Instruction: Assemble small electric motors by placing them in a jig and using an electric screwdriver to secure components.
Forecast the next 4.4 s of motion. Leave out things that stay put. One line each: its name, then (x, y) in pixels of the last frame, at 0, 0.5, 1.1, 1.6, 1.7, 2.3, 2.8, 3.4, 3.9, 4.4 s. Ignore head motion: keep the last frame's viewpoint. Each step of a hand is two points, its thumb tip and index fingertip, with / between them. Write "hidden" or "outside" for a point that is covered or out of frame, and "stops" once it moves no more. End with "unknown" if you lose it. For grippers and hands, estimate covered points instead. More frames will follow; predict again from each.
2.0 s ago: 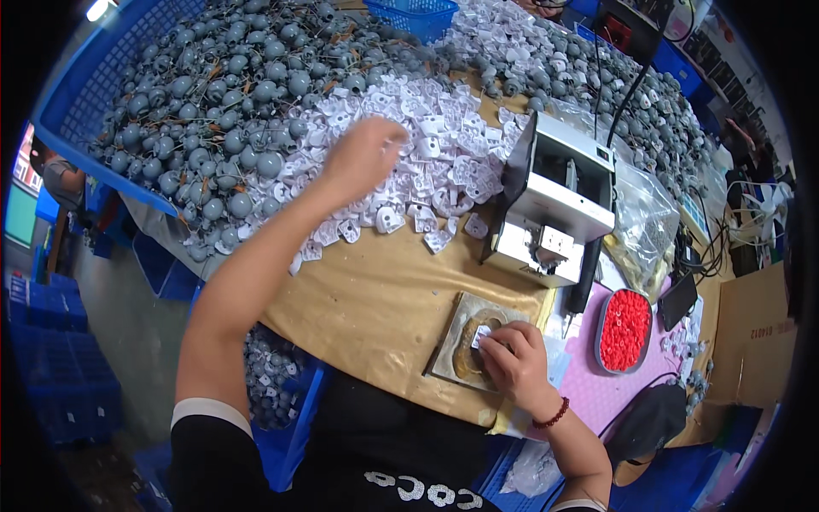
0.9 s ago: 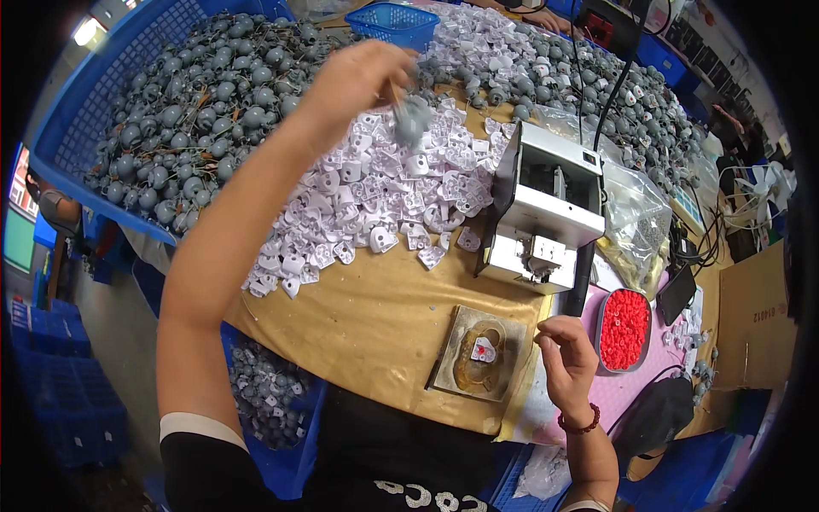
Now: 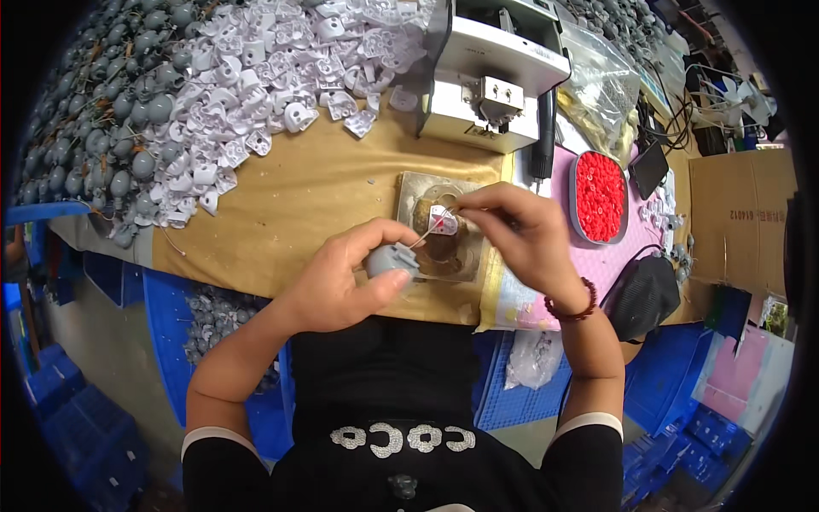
black electric screwdriver: (544, 138) (544, 138) (544, 138) (544, 138) (544, 138) (544, 138) (544, 138) (647, 106) (563, 91) (601, 136)
gray ball parts joined by cord: (390, 262) (401, 275) (384, 216) (514, 219) (517, 212) (453, 206) (452, 202) (453, 206) stops
left hand: (403, 288)/(411, 247) (410, 291)/(408, 258) (411, 250)/(439, 221) (412, 243)/(438, 222) (413, 243)/(439, 222) (418, 245)/(434, 226) (435, 232)/(449, 202) stops
right hand: (467, 220)/(457, 205) (463, 247)/(441, 222) (514, 246)/(505, 213) (514, 219)/(504, 205) (511, 229)/(502, 200) (445, 219)/(462, 209) (547, 132)/(568, 109) (594, 75)/(622, 59) (494, 93)/(514, 83) (473, 173)/(529, 85)

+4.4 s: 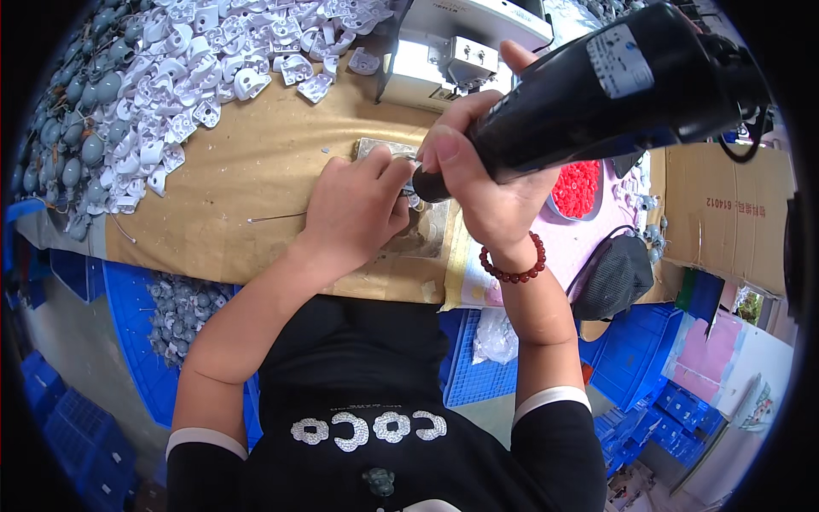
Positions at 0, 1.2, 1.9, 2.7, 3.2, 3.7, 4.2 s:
black electric screwdriver: (589, 102) (551, 88) (521, 103) stops
white plastic housing: (409, 195) (407, 197) (397, 209) hidden hidden hidden hidden
white plastic housing: hidden hidden hidden (318, 79) (316, 125) (309, 29) hidden
left hand: (396, 199)/(406, 175) (400, 205)/(410, 169) (391, 216)/(405, 185) (310, 105)/(318, 84) (313, 139)/(310, 125) (307, 44)/(302, 39) unknown
right hand: (438, 135)/(508, 40) (553, 93)/(562, 84) (440, 129)/(431, 127) (564, 173)/(562, 169) (568, 167)/(566, 155) (531, 187)/(529, 182) (548, 172)/(546, 166)

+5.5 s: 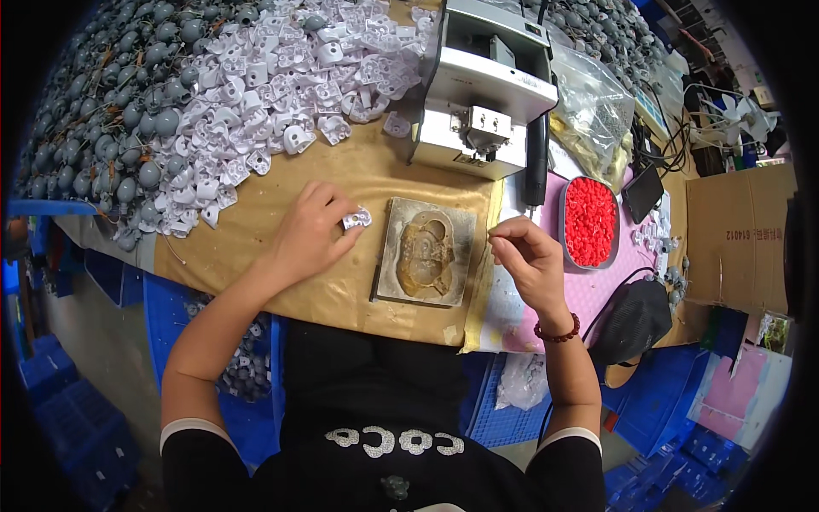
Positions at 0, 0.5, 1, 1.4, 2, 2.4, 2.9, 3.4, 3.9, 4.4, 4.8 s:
white plastic housing: (357, 219) (424, 243) (424, 244) (425, 246) (425, 246) (425, 246) (424, 242) (427, 245) (429, 243) (422, 240) (435, 249)
gray ball parts joined by cord: (314, 22) (314, 22) outside outside (388, 287) (379, 293) (431, 279) (478, 265) (483, 227) (436, 230) (438, 228)
small red plastic piece: (490, 234) (466, 239) (443, 243) (424, 246) (424, 246) (424, 246) hidden hidden hidden hidden hidden
left hand: (355, 233)/(355, 214) (424, 263)/(429, 234) (308, 34)/(320, 19) outside (413, 291)/(425, 233) (397, 301)/(398, 278) (392, 280)/(401, 254) (406, 274)/(427, 245) (406, 273)/(427, 247) (409, 268)/(421, 246) (419, 254)/(431, 228)
right hand: (492, 247)/(490, 234) (431, 255)/(439, 247) (434, 265)/(430, 253) (464, 211)/(455, 175) (439, 290)/(405, 249) (444, 261)/(437, 252) (441, 283)/(431, 255) (486, 286)/(481, 256) (481, 244)/(486, 206) (438, 247)/(443, 203) (545, 147)/(551, 132)

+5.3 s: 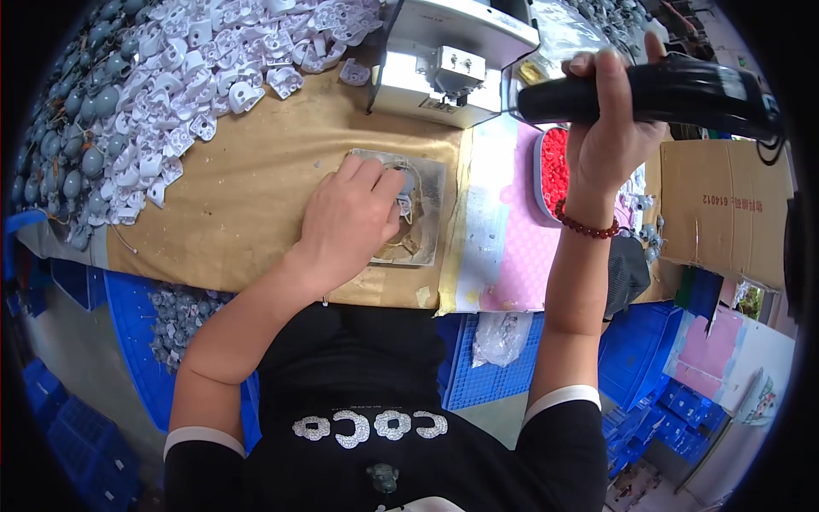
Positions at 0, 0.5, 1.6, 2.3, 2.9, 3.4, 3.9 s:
black electric screwdriver: (646, 96) (515, 36) (579, 171) (541, 105) (506, 116) stops
white plastic housing: hidden hidden hidden hidden hidden (146, 172) (245, 217)
left hand: (390, 211)/(401, 181) (390, 207)/(396, 178) (389, 207)/(392, 187) (391, 210)/(396, 179) (374, 224)/(387, 193) (171, 214)/(171, 187) (239, 235)/(238, 224)
right hand: (602, 57)/(637, 34) (463, 24)/outside (418, 182)/(470, 107) (545, 109)/(555, 93) (434, 147)/(425, 152) (504, 172)/(500, 166) (562, 175)/(563, 168)

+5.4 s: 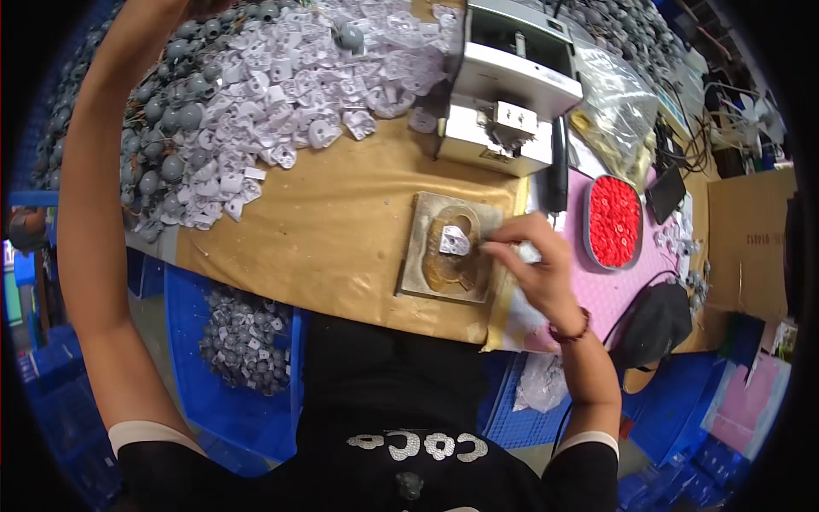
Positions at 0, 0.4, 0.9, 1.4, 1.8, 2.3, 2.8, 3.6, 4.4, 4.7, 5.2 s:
black electric screwdriver: (558, 166) (558, 166) (558, 166) (558, 166) (558, 166) (558, 166) (558, 166) (558, 166) (683, 122) (573, 66) (608, 159)
gray ball parts joined by cord: (348, 38) (282, 290) (407, 293) (421, 298) (464, 273) (515, 243) (503, 225) (466, 225) (465, 226) (467, 226) hidden
small red plastic piece: (482, 244) (470, 244) (455, 243) hidden hidden hidden hidden hidden hidden hidden hidden
left hand: outside (293, 356)/(338, 216) (409, 307)/(419, 272) (422, 310)/(435, 284) (428, 279)/(449, 241) (438, 268)/(454, 242) (437, 269)/(453, 245) (452, 253)/(461, 226) stops
right hand: (494, 249)/(502, 236) (454, 260)/(458, 246) (472, 297)/(463, 262) (468, 266)/(460, 250) (484, 275)/(468, 244) (503, 253)/(508, 231) (497, 239)/(493, 211) (469, 235)/(491, 202) (601, 93)/(643, 53) (528, 47)/(543, 39) (491, 189)/(545, 111)

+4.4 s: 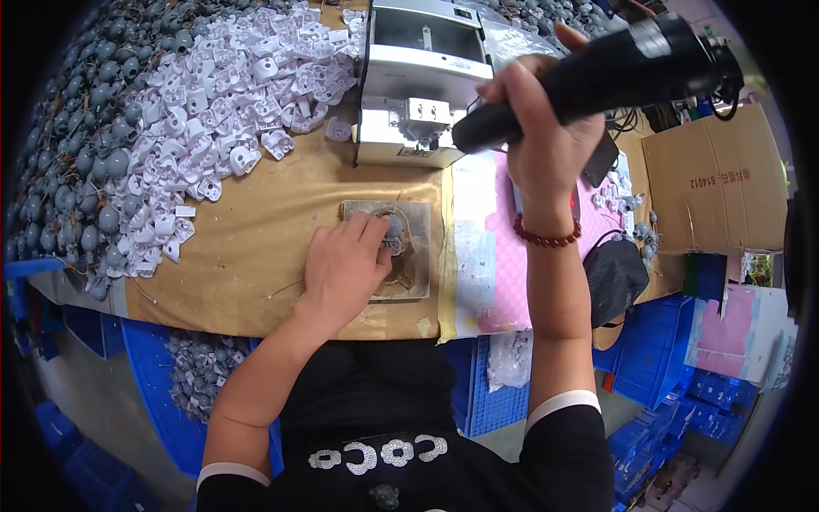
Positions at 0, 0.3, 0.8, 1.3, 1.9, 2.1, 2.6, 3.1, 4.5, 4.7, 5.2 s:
black electric screwdriver: (595, 83) (474, 49) (520, 131) (533, 165) (522, 173) (526, 122) (481, 149) stops
white plastic housing: hidden hidden hidden hidden hidden hidden hidden hidden (250, 147) (245, 144) (344, 251)
left hand: (383, 253)/(385, 228) (383, 252)/(384, 226) (384, 252)/(386, 225) (384, 253)/(386, 228) (385, 252)/(384, 226) (386, 252)/(385, 222) (384, 257)/(392, 230) (384, 256)/(393, 230) (253, 171)/(252, 153) (251, 173)/(256, 152) (343, 263)/(337, 240)
right hand: (505, 71)/(547, 24) (428, 39)/(444, 28) (406, 186)/(449, 99) (397, 216)/(428, 142) (399, 218)/(430, 143) (478, 132)/(499, 118) (405, 212)/(403, 205) (410, 201)/(407, 192) (547, 201)/(545, 197) stops

